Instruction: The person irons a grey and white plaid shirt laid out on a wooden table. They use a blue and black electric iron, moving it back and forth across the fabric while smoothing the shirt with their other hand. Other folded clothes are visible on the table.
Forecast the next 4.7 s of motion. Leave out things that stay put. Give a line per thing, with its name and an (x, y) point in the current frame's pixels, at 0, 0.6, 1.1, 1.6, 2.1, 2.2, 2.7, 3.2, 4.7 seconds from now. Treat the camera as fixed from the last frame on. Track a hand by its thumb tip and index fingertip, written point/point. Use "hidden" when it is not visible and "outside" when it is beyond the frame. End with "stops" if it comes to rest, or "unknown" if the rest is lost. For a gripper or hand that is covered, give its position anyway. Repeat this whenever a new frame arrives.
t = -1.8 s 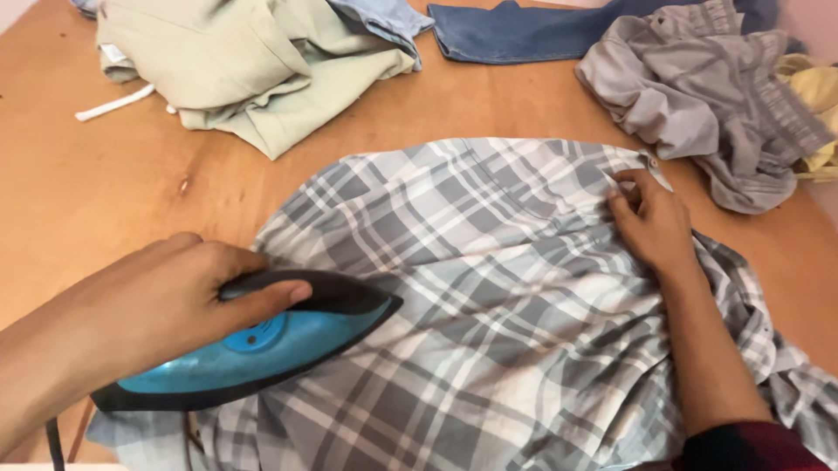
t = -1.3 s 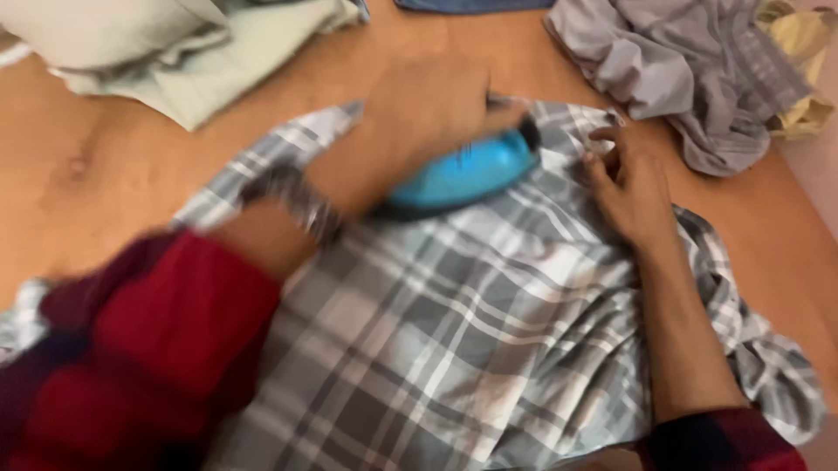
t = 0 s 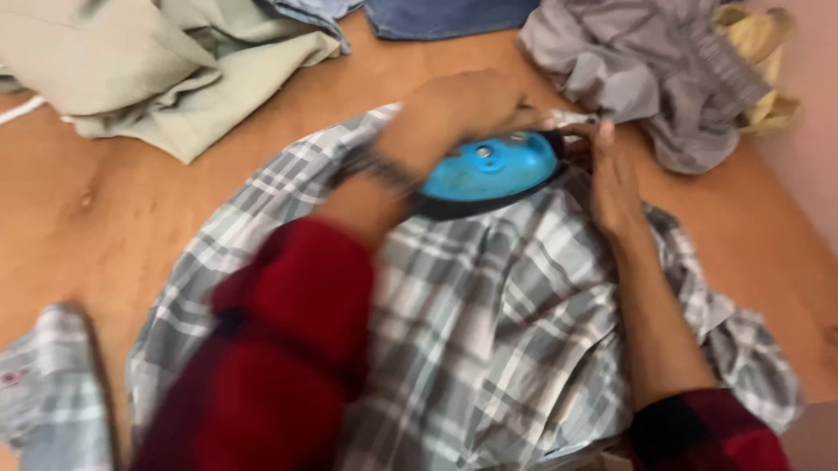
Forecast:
blue and black electric iron: (478, 166) (349, 302) (302, 294) (322, 125) (392, 369) (433, 322) (494, 178) (250, 404) (412, 248)
grey and white plaid shirt: (439, 301) (463, 305) (452, 295) (451, 293) (454, 301) (457, 296) (423, 288) (454, 291) (462, 294)
left hand: (553, 127)/(518, 123) (429, 259)/(398, 231) (350, 256)/(333, 221) (356, 94)/(328, 55) (420, 326)/(409, 305) (473, 269)/(467, 252) (532, 146)/(534, 129) (332, 379)/(364, 279) (449, 223)/(483, 187)
right hand: (609, 130)/(569, 133) (625, 132)/(584, 148) (591, 136)/(571, 146) (542, 174)/(541, 157) (545, 191)/(549, 160) (556, 179)/(553, 156) (580, 148)/(573, 141) (570, 172)/(567, 155) (543, 179)/(537, 151)

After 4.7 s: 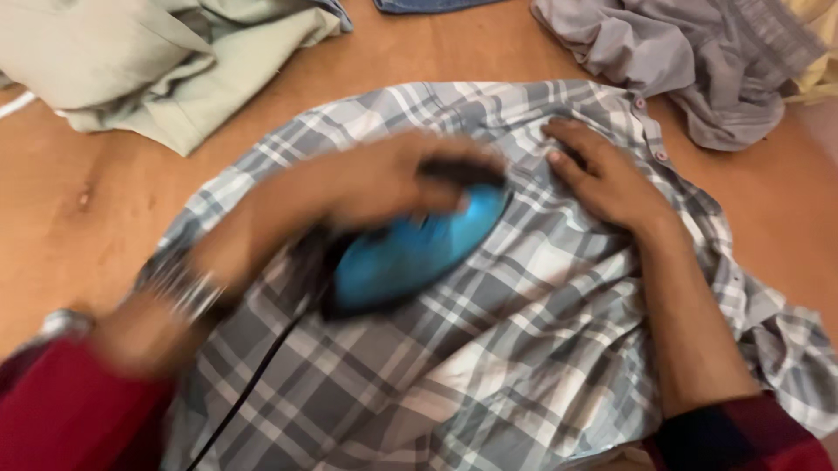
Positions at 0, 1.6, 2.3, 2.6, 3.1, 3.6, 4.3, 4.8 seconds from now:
blue and black electric iron: (406, 235) hidden (342, 357) (341, 220) (311, 79) (390, 334) (495, 183) (303, 313)
grey and white plaid shirt: (465, 281) (465, 255) (466, 264) (446, 263) (440, 265) (442, 263) (431, 286) (413, 298)
right hand: (551, 159)/(545, 128) (551, 147)/(568, 107) (556, 156)/(572, 110) (545, 156)/(563, 108) (532, 173)/(548, 125) (577, 145)/(601, 114) (569, 281)/(582, 240) outside/(221, 458)

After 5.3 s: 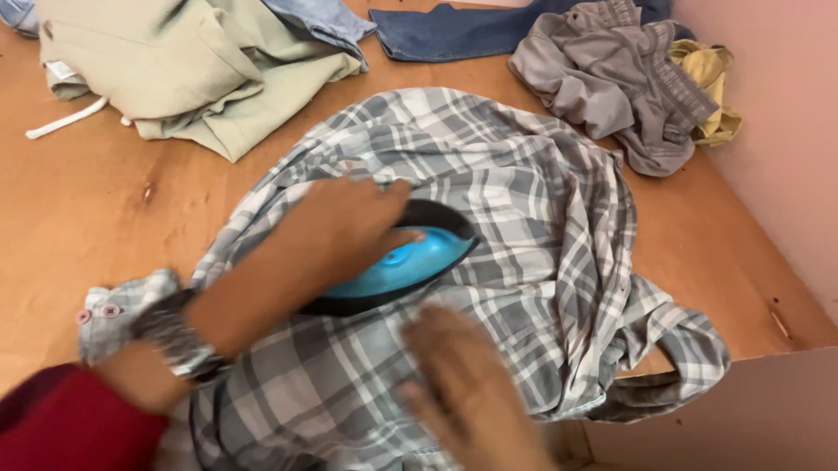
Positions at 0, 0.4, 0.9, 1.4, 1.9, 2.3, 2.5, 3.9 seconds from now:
blue and black electric iron: (380, 258) (466, 186) (300, 329) (396, 197) (376, 243) (330, 317) (408, 215) (465, 185)
grey and white plaid shirt: (432, 275) (426, 268) (424, 279) (427, 255) (423, 267) (418, 259) (419, 251) (418, 243)
left hand: (422, 238)/(396, 198) (509, 165)/(488, 134) (323, 304)/(295, 266) (425, 176)/(407, 143) (410, 219)/(391, 185) (349, 299)/(328, 256) (444, 201)/(421, 173) (507, 165)/(491, 133)
right hand: (402, 398)/(404, 347) (486, 387)/(496, 328) (515, 320)/(519, 298) (490, 215)/(485, 181) (481, 250)/(495, 178) (485, 271)/(488, 184) (490, 265)/(501, 178) (540, 190)/(550, 134)

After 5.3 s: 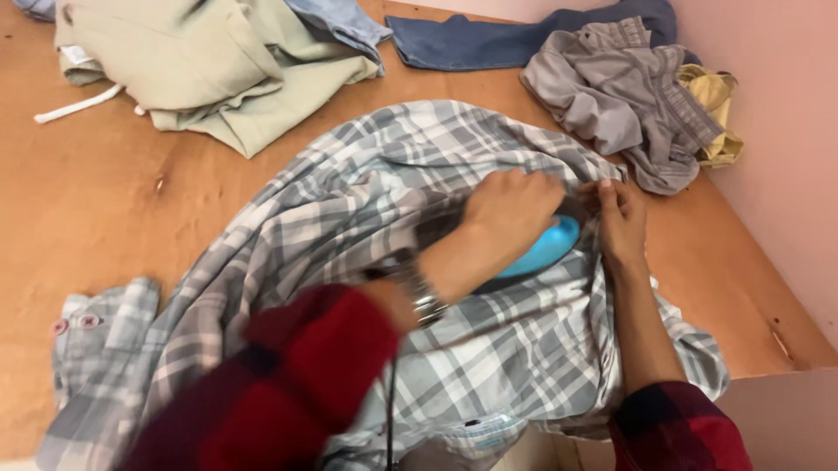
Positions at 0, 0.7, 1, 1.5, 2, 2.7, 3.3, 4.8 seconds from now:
blue and black electric iron: (504, 242) (399, 284) (486, 188) (398, 281) (434, 254) (440, 269) (472, 258) (491, 217)
grey and white plaid shirt: (412, 275) (435, 275) (419, 271) (420, 280) (430, 275) (423, 283) (421, 286) (413, 250)
left hand: (551, 222)/(543, 194) (458, 251)/(439, 219) (527, 145)/(520, 141) (447, 252)/(424, 228) (469, 221)/(455, 192) (467, 230)/(462, 219) (495, 224)/(494, 224) (341, 159)/(357, 133)
right hand: (606, 180)/(585, 189) (603, 176)/(582, 192) (606, 177)/(589, 196) (542, 204)/(573, 210) (545, 193)/(568, 202) (563, 189)/(576, 197) (566, 193)/(580, 199) (555, 164)/(564, 171)

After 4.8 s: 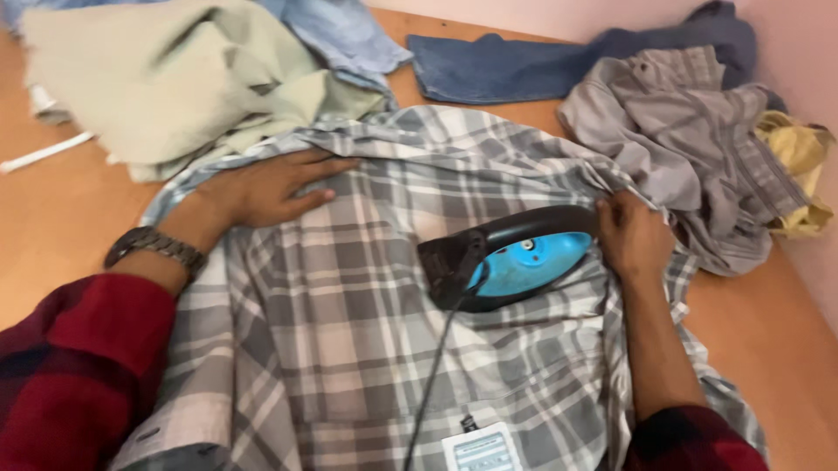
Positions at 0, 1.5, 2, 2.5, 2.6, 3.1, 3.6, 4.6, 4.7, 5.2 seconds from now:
blue and black electric iron: (513, 259) (419, 295) (268, 371) (313, 360) (296, 388) (383, 307) (275, 374) (327, 381) (269, 427) (417, 290)
grey and white plaid shirt: (412, 301) (385, 384) (363, 441) (372, 380) (373, 381) (368, 417) (388, 386) (367, 405) (372, 405) (390, 367)
left hand: (328, 197)/(352, 163) (380, 363)/(453, 322) (214, 463)/(224, 388) (292, 424)/(293, 373) (263, 460)/(266, 406) (379, 333)/(387, 305) (274, 429)/(240, 383) (357, 437)/(285, 419) outside (484, 279)/(420, 279)
right hand: (596, 203)/(607, 210) (566, 394)/(578, 349) outside outside outside (506, 462)/(512, 409) outside/(583, 441) outside outside outside/(574, 445)

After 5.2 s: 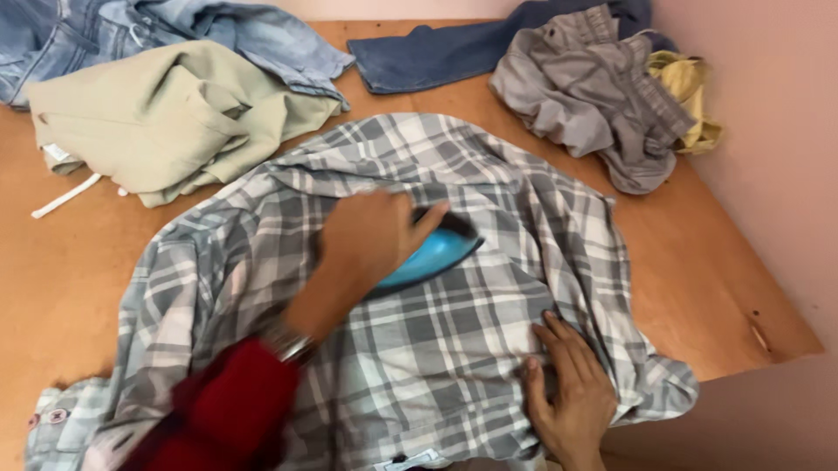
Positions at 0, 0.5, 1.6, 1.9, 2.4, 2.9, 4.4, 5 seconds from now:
blue and black electric iron: (406, 251) (391, 290) (441, 168) (404, 257) (349, 307) (419, 171) (334, 188) (350, 304)
grey and white plaid shirt: (386, 301) (358, 322) (396, 301) (380, 313) (414, 312) (396, 293) (395, 301) (389, 300)
left hand: (444, 214)/(397, 226) (442, 246)/(395, 253) (488, 125)/(448, 134) (444, 216)/(392, 224) (379, 268)/(328, 280) (462, 132)/(420, 140) (375, 149)/(325, 152) (409, 344)/(353, 317)
right hand: (534, 357)/(539, 331) (538, 375)/(547, 346) (543, 366)/(543, 339) (542, 383)/(545, 359) (544, 378)/(544, 364) (439, 310)/(456, 233) (466, 274)/(472, 233) (477, 271)/(473, 240)

